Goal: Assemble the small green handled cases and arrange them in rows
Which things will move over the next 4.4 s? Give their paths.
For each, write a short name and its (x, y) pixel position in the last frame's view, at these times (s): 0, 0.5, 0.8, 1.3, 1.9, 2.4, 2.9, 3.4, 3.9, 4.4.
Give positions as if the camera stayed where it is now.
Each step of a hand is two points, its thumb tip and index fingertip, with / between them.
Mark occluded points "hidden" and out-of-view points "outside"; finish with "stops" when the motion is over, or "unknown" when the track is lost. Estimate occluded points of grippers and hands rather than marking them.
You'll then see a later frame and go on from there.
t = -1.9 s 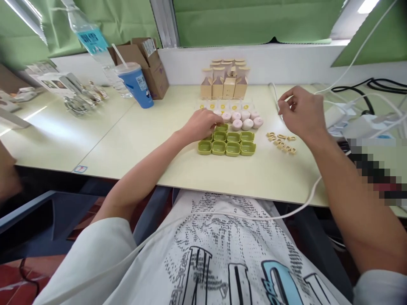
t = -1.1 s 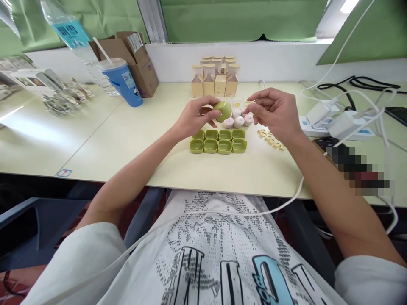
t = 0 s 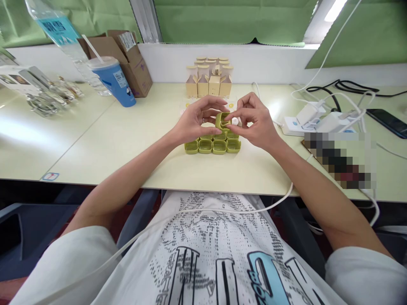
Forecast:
small green case: (223, 121) (224, 123) (223, 120) (223, 121) (223, 122) (222, 121) (222, 121) (223, 119) (227, 117) (225, 113)
left hand: (223, 137)/(227, 106) (225, 138)/(226, 108) (224, 135)/(224, 107) (225, 136)/(225, 107) (224, 136)/(225, 107) (224, 136)/(225, 106) (224, 137)/(222, 106) (222, 136)/(221, 104) (225, 117)/(218, 111) (225, 112)/(213, 114)
right hand: (223, 126)/(226, 120) (223, 125)/(221, 125) (227, 123)/(219, 123) (228, 123)/(219, 126) (223, 125)/(219, 126) (227, 125)/(219, 127) (227, 123)/(219, 125) (227, 122)/(223, 126) (223, 127)/(219, 116) (223, 124)/(221, 116)

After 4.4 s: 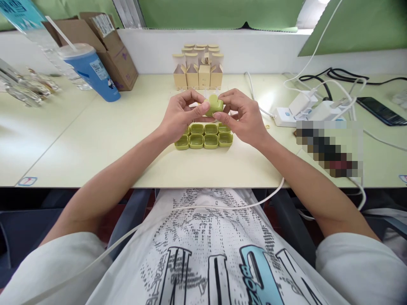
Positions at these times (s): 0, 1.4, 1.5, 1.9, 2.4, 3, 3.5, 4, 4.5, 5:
small green case: (214, 105) (211, 101) (210, 101) (208, 100) (216, 91) (216, 91) (207, 109) (188, 94) (194, 116) (192, 119)
small yellow loop handle: hidden (211, 105) (211, 106) (210, 107) (214, 106) (213, 102) (209, 113) (203, 112) (197, 112) (192, 111)
left hand: (213, 104)/(202, 107) (216, 107)/(210, 107) (216, 107)/(210, 110) (218, 107)/(208, 112) (211, 110)/(208, 113) (217, 105)/(206, 110) (217, 127)/(215, 103) (197, 104)/(191, 90) (199, 123)/(199, 112) (187, 108)/(184, 107)
right hand: (212, 117)/(211, 108) (212, 111)/(219, 112) (211, 111)/(219, 112) (210, 108)/(218, 106) (214, 98)/(227, 104) (216, 96)/(228, 100) (212, 102)/(222, 98) (217, 98)/(221, 100) (217, 100)/(223, 102) (224, 105)/(228, 108)

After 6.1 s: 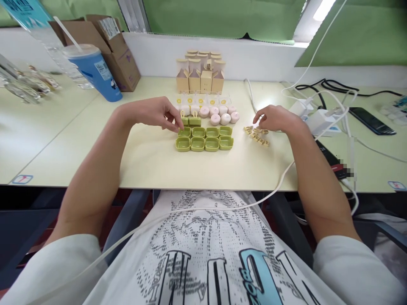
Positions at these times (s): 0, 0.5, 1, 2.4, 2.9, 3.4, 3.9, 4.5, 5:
small green case: (184, 132) (185, 131) (184, 120) (213, 122) (211, 125) (211, 127) (211, 114) (215, 116) (221, 104)
small yellow loop handle: hidden (255, 110) (245, 95) (217, 121) hidden hidden hidden (210, 125) (215, 112)
left hand: (181, 131)/(180, 131) (177, 135)/(179, 135) (183, 122)/(176, 118) (225, 138)/(221, 118) (219, 136)/(222, 121) (220, 144)/(222, 120) (214, 123)/(212, 106) (218, 111)/(209, 119) (222, 114)/(210, 119)

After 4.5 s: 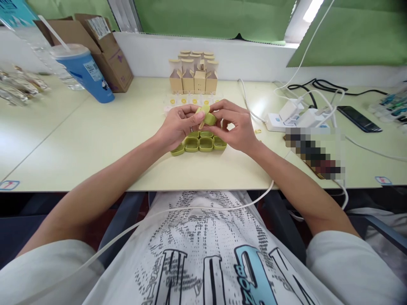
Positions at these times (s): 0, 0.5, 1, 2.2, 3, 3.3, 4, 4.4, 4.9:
small green case: (207, 116) (211, 105) (213, 110) (220, 107) (175, 131) stops
small yellow loop handle: (202, 125) (207, 113) (205, 116) (204, 109) hidden hidden hidden hidden hidden
small yellow loop handle: hidden hidden hidden hidden hidden hidden (257, 131) (256, 131) (248, 116)
left hand: (209, 112)/(201, 119) (213, 115)/(202, 119) (212, 115)/(203, 123) (209, 119)/(204, 112) (177, 125)/(175, 126) (174, 123)/(174, 127) (173, 119)/(174, 125) (177, 118)/(179, 121) (187, 130)/(185, 134)
right hand: (203, 127)/(205, 124) (206, 117)/(213, 113) (203, 124)/(208, 91) (214, 113)/(210, 97) (230, 90)/(220, 107) (239, 77)/(232, 99) (247, 108)/(249, 111) (260, 136)/(254, 131) (249, 120)/(246, 116)

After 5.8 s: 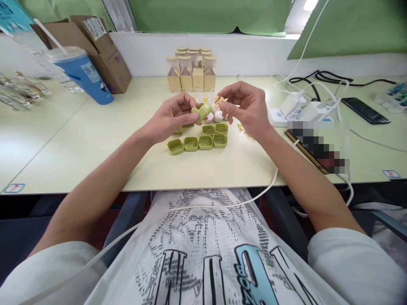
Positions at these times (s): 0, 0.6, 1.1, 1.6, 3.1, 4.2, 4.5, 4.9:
small green case: (202, 112) (203, 119) (202, 121) (204, 122) (209, 103) (214, 111) (217, 109) (214, 117)
small yellow loop handle: (218, 101) (205, 120) hidden hidden hidden (207, 119) (210, 116) (203, 118)
left hand: (201, 117)/(198, 112) (208, 134)/(204, 105) (207, 136)/(206, 103) (207, 139)/(203, 110) (199, 95)/(196, 107) (210, 116)/(201, 125) (211, 114)/(203, 123) (207, 117)/(205, 119)
right hand: (213, 104)/(219, 100) (206, 121)/(204, 124) (206, 122)/(206, 132) (206, 123)/(208, 131) (204, 117)/(209, 113) (206, 125)/(210, 107) (210, 121)/(213, 106) (211, 108)/(210, 116)

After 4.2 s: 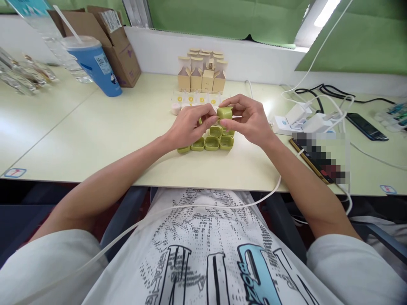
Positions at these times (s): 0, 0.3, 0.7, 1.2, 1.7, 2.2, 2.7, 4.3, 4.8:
small green case: (225, 113) (228, 111) (224, 118) (199, 124) (197, 129) (196, 128) hidden hidden (194, 119)
small green case: (216, 131) (216, 131) (216, 131) (216, 131) (216, 131) (216, 131) (217, 131) hidden (207, 108)
small yellow loop handle: (218, 119) (221, 117) (213, 118) (205, 120) (199, 121) (199, 121) hidden hidden hidden
small yellow loop handle: hidden hidden hidden hidden hidden hidden (244, 127) (253, 105) (245, 99)
left hand: (221, 117)/(210, 125) (222, 115)/(212, 124) (217, 117)/(214, 119) (200, 117)/(197, 115) (199, 121)/(200, 121) (197, 119)/(199, 119) (211, 131)/(213, 135) unknown
right hand: (217, 125)/(220, 109) (222, 122)/(224, 107) (225, 109)/(220, 117) (228, 102)/(224, 117) (227, 99)/(228, 116) (247, 121)/(243, 117) (246, 128)/(242, 127) (250, 103)/(238, 101) (238, 97)/(239, 101)

